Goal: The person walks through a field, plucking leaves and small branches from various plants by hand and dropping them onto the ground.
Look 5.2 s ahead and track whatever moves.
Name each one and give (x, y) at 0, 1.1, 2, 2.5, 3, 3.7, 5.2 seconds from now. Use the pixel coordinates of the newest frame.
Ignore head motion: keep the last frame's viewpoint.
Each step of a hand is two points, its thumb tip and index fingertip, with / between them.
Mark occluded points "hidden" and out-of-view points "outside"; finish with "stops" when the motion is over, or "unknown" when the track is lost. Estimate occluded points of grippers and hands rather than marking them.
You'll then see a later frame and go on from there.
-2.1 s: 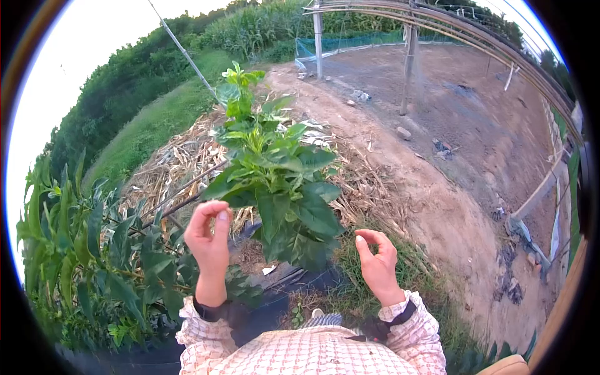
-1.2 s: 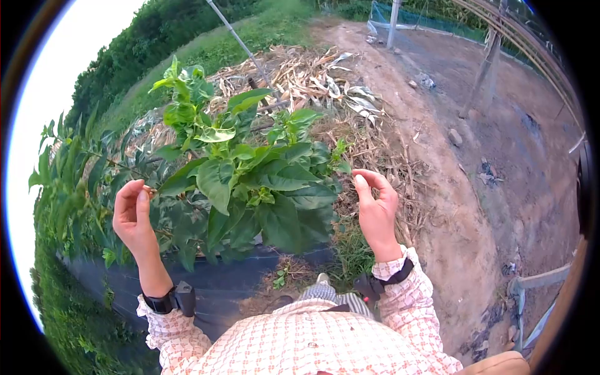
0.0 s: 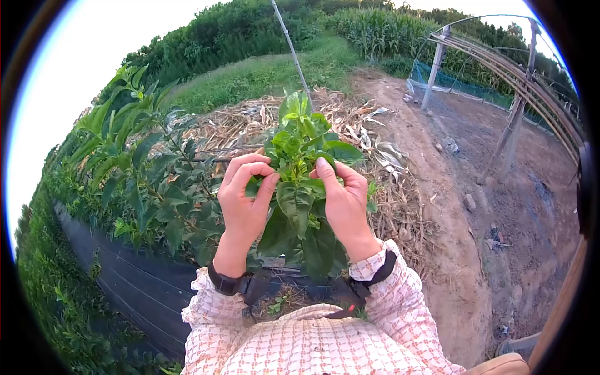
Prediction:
tall leafy branch with curled tip: (298, 159) (308, 171) (299, 170) (295, 164) (297, 163) (310, 164) (294, 180)
left hand: (276, 174)/(268, 171) (293, 195)/(287, 190) (282, 188)/(278, 184) (275, 186)/(277, 183) (205, 150)/(196, 138) (284, 197)/(283, 200) unknown
right hand: (319, 161)/(311, 169) (324, 192)/(309, 203) (298, 210)/(297, 199) (287, 187)/(292, 174) (289, 178)/(296, 175) (313, 168)/(315, 169) (295, 218)/(299, 212)

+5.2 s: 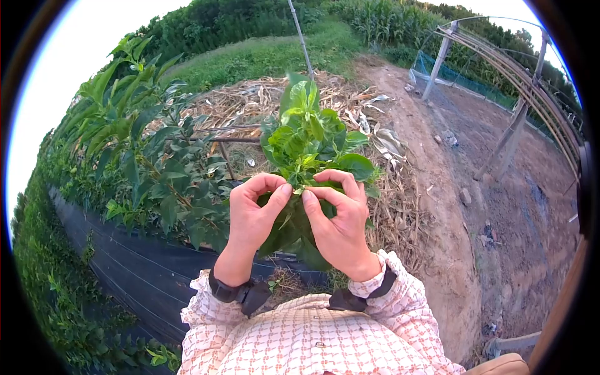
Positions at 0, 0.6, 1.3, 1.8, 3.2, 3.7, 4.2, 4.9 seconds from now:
tall leafy branch with curled tip: (302, 159) (303, 156) (301, 157) (299, 156) (281, 153) (250, 167) (236, 163) (232, 156)
right hand: (302, 201)/(306, 194) (310, 191)/(308, 189) (308, 192)/(302, 194) (303, 196)/(300, 193) (281, 179)/(283, 177) (259, 206)/(268, 196) (405, 220)/(402, 213) (404, 248)/(402, 245)

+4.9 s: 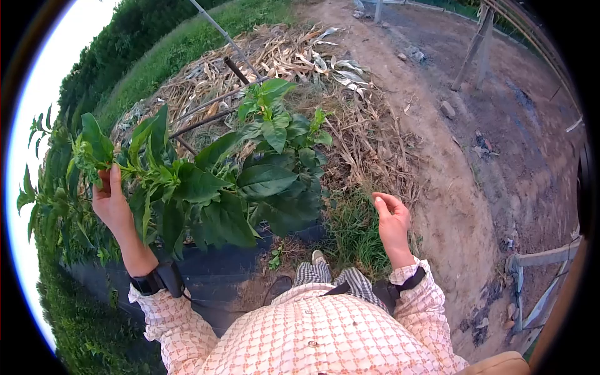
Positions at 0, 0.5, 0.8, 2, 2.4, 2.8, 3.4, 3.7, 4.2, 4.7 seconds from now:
tall leafy branch with curled tip: (148, 172) (145, 157) (142, 158) (210, 116) stops
medium broad-leaved branch: (267, 111) (257, 106) (270, 102) (352, 134) (345, 147) (344, 146) (293, 165) (267, 176) (254, 189) (265, 209)
thin shoot with small pale leaves: (317, 127) (317, 127) (317, 127) (317, 127) (317, 127) (317, 127) (317, 127) (317, 127) (321, 162) (332, 167)
left hand: (112, 168)/(108, 167) (116, 153)/(111, 151) (117, 152)/(112, 147) (340, 143)/(342, 140) (321, 152)/(321, 154) (314, 141)/(317, 138) (280, 172)/(278, 174) (249, 189)/(248, 189) (237, 205)/(233, 204) (250, 236)/(248, 231)
right hand: (377, 198)/(374, 194) (259, 117)/(267, 123) (265, 109)/(272, 117) (361, 154)/(360, 157) (361, 167)/(360, 169) (357, 172)/(353, 170) (349, 180)/(347, 180) (348, 166)/(345, 168) (330, 171)/(329, 176) (332, 153)/(329, 149)

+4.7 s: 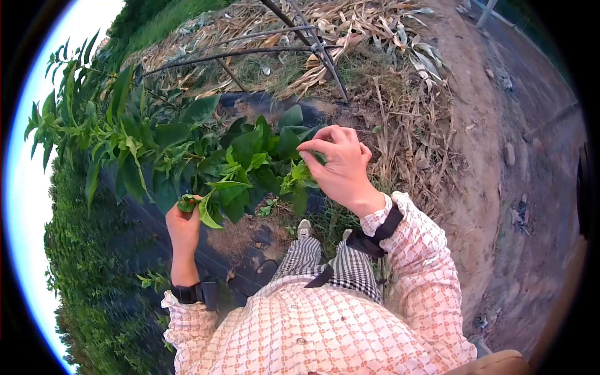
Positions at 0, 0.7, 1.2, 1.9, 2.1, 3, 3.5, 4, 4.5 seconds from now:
medium broad-leaved branch: (223, 183) (221, 182) (227, 175) (229, 161) (236, 153) (305, 80) (296, 73) (340, 68) (340, 68)
thin shoot with small pale leaves: (298, 174) (293, 187) (306, 191) (314, 160) (308, 153) (352, 135) (349, 157) (349, 154) (353, 153)
left hand: (198, 204)/(199, 198) (204, 202)/(205, 197) (202, 202)/(204, 196) (201, 180)/(202, 176) (207, 173)/(207, 169) (291, 131)/(298, 104) (293, 127)/(296, 120) (283, 125)/(290, 120) (300, 115)/(307, 108)
right hand: (311, 155)/(310, 149) (310, 191)/(307, 185) (315, 193)/(315, 184) (329, 156)/(348, 135) (303, 165)/(315, 148) (351, 134)/(351, 131) (350, 159)/(348, 155) (350, 155)/(348, 151) (351, 155)/(352, 151)

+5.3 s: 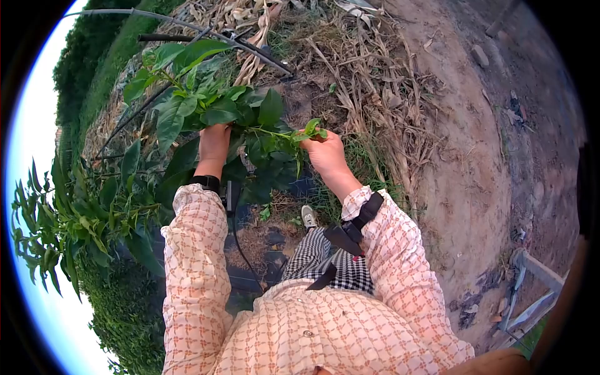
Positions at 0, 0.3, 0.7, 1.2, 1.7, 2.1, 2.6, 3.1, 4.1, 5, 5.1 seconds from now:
thin shoot with small pale leaves: (298, 136) (298, 135) (296, 133) (298, 130) (297, 133) (291, 132) (288, 132) (285, 137) (261, 160) hidden hidden
left hand: (229, 128)/(229, 120) (230, 129)/(229, 124) (223, 132)/(224, 130) (229, 129)/(221, 127) (239, 136)/(231, 132) (228, 157)/(222, 157) (228, 137)/(221, 133) (242, 153)/(240, 144) (254, 175)/(251, 175) (172, 282)/(166, 288) (190, 305)/(187, 307)
right hand: (298, 137)/(295, 134) (300, 137)/(297, 133) (298, 134)/(295, 129) (298, 131)/(295, 128) (299, 134)/(297, 132) (292, 130)/(290, 129) (288, 130)/(287, 130) (285, 137)/(283, 136) (257, 164)/(256, 161) (226, 185)/(229, 179) (214, 234)/(221, 235)

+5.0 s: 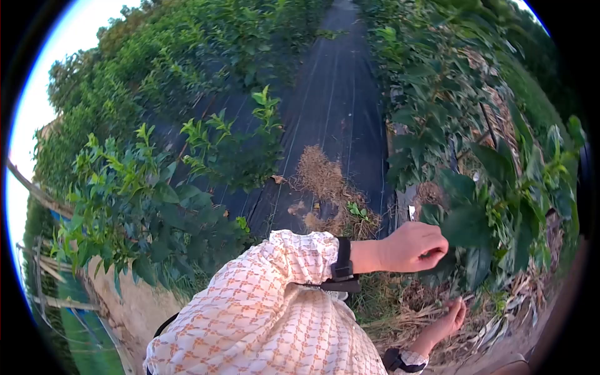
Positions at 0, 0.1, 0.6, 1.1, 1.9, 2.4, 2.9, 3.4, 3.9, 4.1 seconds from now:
leafy branch with long pale tip leaves: (94, 234) (94, 234) (94, 234) (94, 234) (77, 223) (94, 296) (103, 317) (103, 314) (91, 295) (92, 292)
left hand: (439, 254)/(441, 251) (384, 225)/(384, 222) (265, 204)/(267, 195) (204, 222)/(204, 218) (89, 228)/(73, 229) (95, 284)/(94, 286) (101, 308)/(101, 311) (99, 312)/(100, 314) (89, 286)/(90, 289) (91, 285)/(91, 286)
right hand: (459, 300)/(458, 298) (433, 274)/(428, 276) (355, 213)/(352, 217) (283, 187)/(284, 191) (139, 234)/(143, 231) (117, 255)/(116, 253) (118, 281)/(124, 282) (139, 242)/(143, 241) (127, 267)/(127, 260) (118, 267)/(116, 260)

